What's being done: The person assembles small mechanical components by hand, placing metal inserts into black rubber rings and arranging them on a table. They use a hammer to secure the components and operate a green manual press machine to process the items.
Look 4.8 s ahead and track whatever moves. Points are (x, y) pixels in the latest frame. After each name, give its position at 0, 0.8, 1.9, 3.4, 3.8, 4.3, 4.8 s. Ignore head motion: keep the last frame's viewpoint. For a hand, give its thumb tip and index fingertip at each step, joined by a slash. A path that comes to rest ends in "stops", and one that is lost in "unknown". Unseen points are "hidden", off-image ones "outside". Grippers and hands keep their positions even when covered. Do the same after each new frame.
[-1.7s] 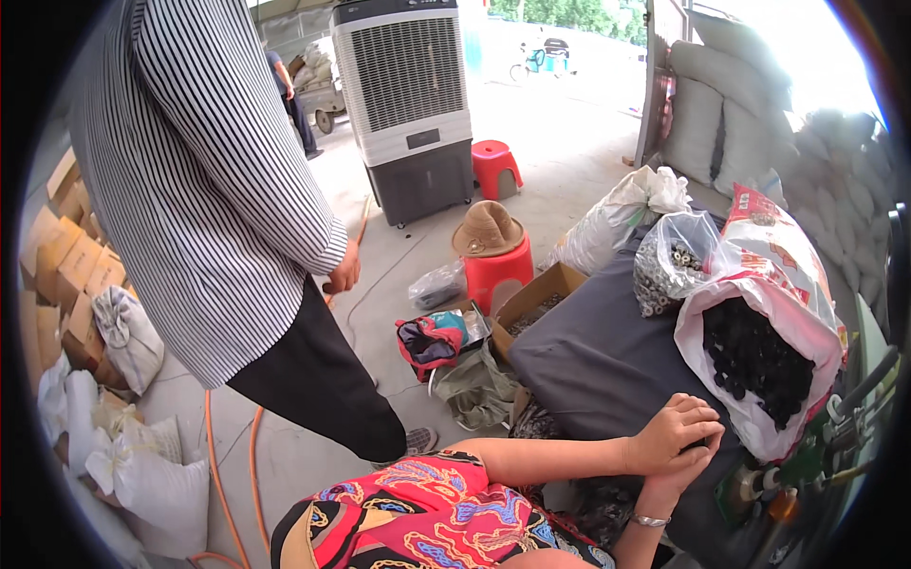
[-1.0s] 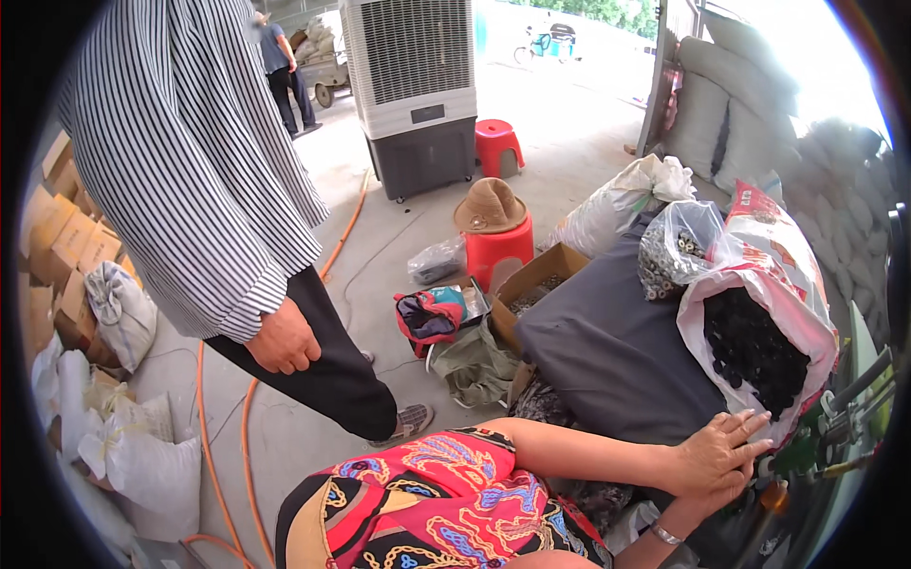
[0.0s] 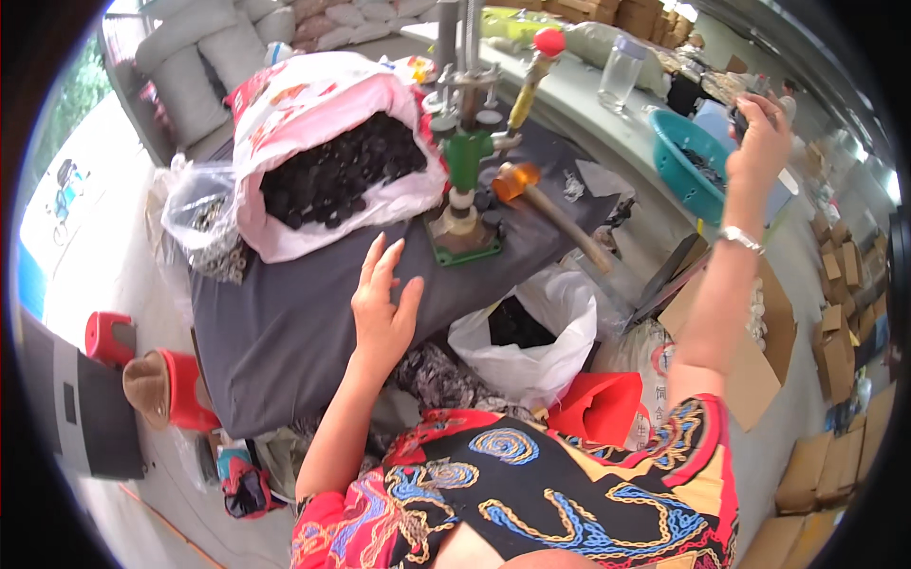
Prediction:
handful of black rubber rings: hidden hidden hidden hidden (348, 200) (344, 185) (325, 224)
left hand: (416, 280)/(399, 243) (359, 319)/(347, 300) (308, 275)/(304, 264) (323, 198)/(298, 188) (328, 198)/(303, 187) (338, 194)/(327, 193) (337, 227)/(332, 233)
right hand: (743, 98)/(749, 93) (681, 138)/(692, 127) (360, 195)/(363, 184) (376, 173)/(397, 152) (363, 178)/(383, 154) (344, 183)/(358, 170) (327, 217)/(330, 207)

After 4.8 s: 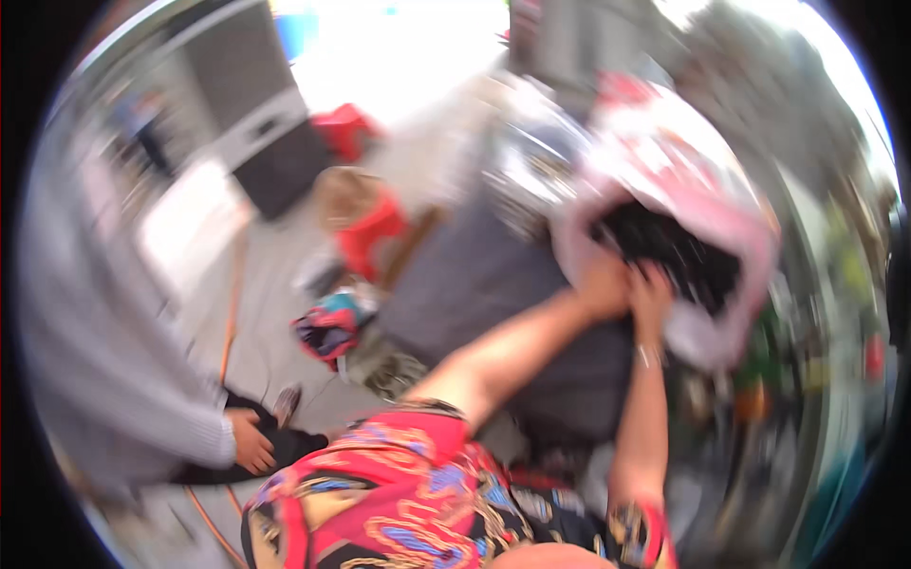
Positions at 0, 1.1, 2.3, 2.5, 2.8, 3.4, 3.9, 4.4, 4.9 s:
handful of black rubber rings: (631, 282) (628, 312) (590, 335) stops
left hand: (633, 291)/(625, 289) (594, 319)/(605, 302) (559, 326)/(572, 298) (540, 305)/(549, 280) (539, 310)/(548, 284) (553, 301)/(555, 287) (545, 292)/(548, 277) (549, 277)/(550, 265) (523, 244)/(516, 235)
right hand: (634, 273)/(642, 267) (621, 308)/(626, 301) (606, 301)/(609, 280) (601, 272)/(607, 253) (607, 291)/(603, 274) (593, 309)/(588, 303) (574, 317)/(577, 293) (566, 292)/(567, 276) (558, 262)/(564, 263)

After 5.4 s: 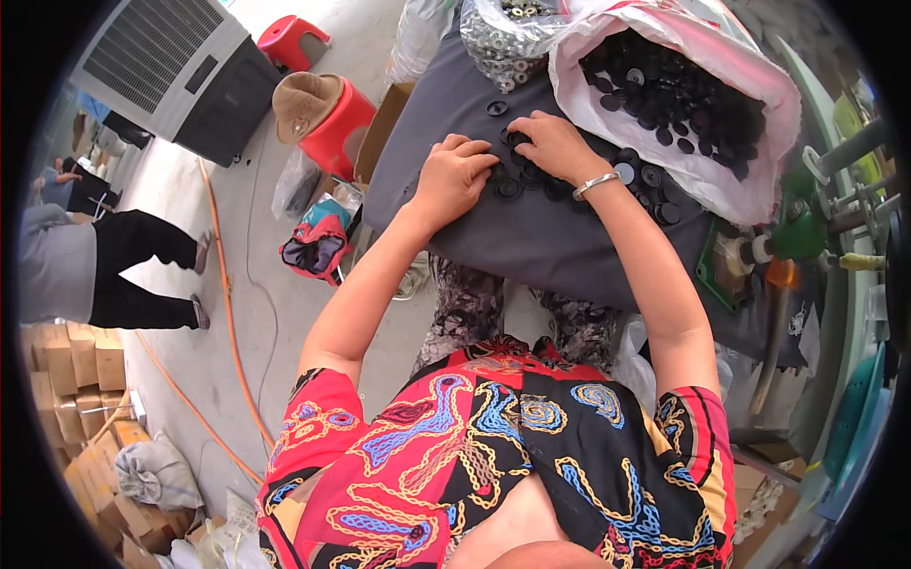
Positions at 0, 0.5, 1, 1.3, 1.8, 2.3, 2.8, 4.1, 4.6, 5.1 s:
left hand: (485, 170)/(495, 156) (523, 185)/(527, 161) (540, 182)/(545, 153) (515, 173)/(523, 144) (507, 192)/(516, 165) (512, 218)/(526, 194) (494, 200)/(497, 178) (536, 216)/(543, 188) (558, 219)/(560, 185) (449, 158)/(432, 134)
right hand: (520, 146)/(514, 130) (529, 123)/(529, 119) (543, 105)/(543, 102) (544, 163)/(552, 154) (546, 149)/(550, 141) (540, 214)/(540, 213) (548, 193)/(538, 184) (571, 218)/(565, 199) (591, 230)/(599, 202) (581, 211)/(582, 193)

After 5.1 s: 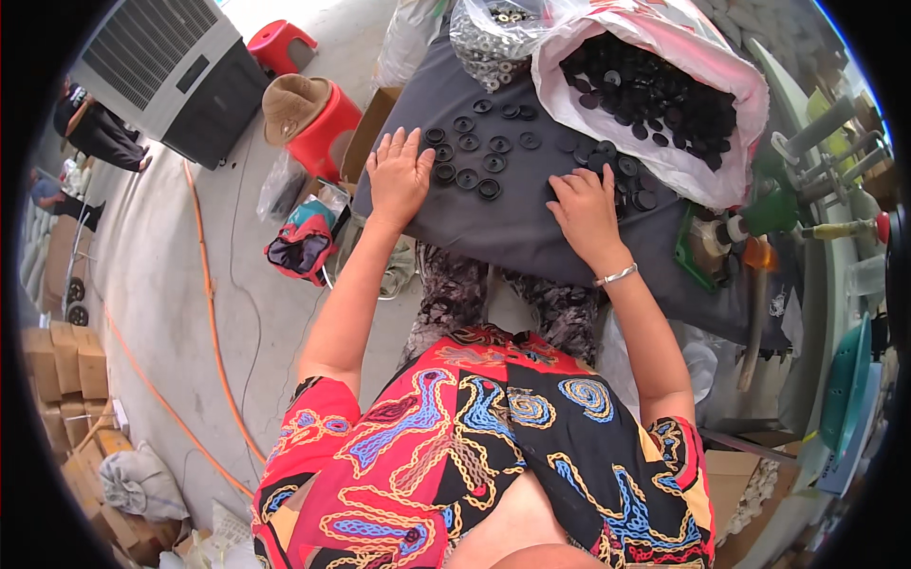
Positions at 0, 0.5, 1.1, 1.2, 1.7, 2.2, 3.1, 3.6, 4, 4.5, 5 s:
black rubber ring: (510, 111) (510, 111) (510, 111) (505, 108) (483, 94) (487, 104) stops
black rubber ring: (552, 189) (518, 201) stops
left hand: (429, 153)/(413, 131) (426, 158)/(408, 142) (427, 159)/(413, 147) (427, 160)/(413, 148) (427, 162)/(414, 150) stops
right hand: (557, 199)/(557, 182) (533, 170)/(540, 168) (520, 112)/(517, 114) (512, 112)/(509, 111) (490, 102)/(483, 96) (532, 118)/(530, 117) (552, 158)/(562, 149) (540, 149)/(537, 142) (601, 161)/(603, 153) (596, 140)/(597, 139) (571, 131)/(568, 132)

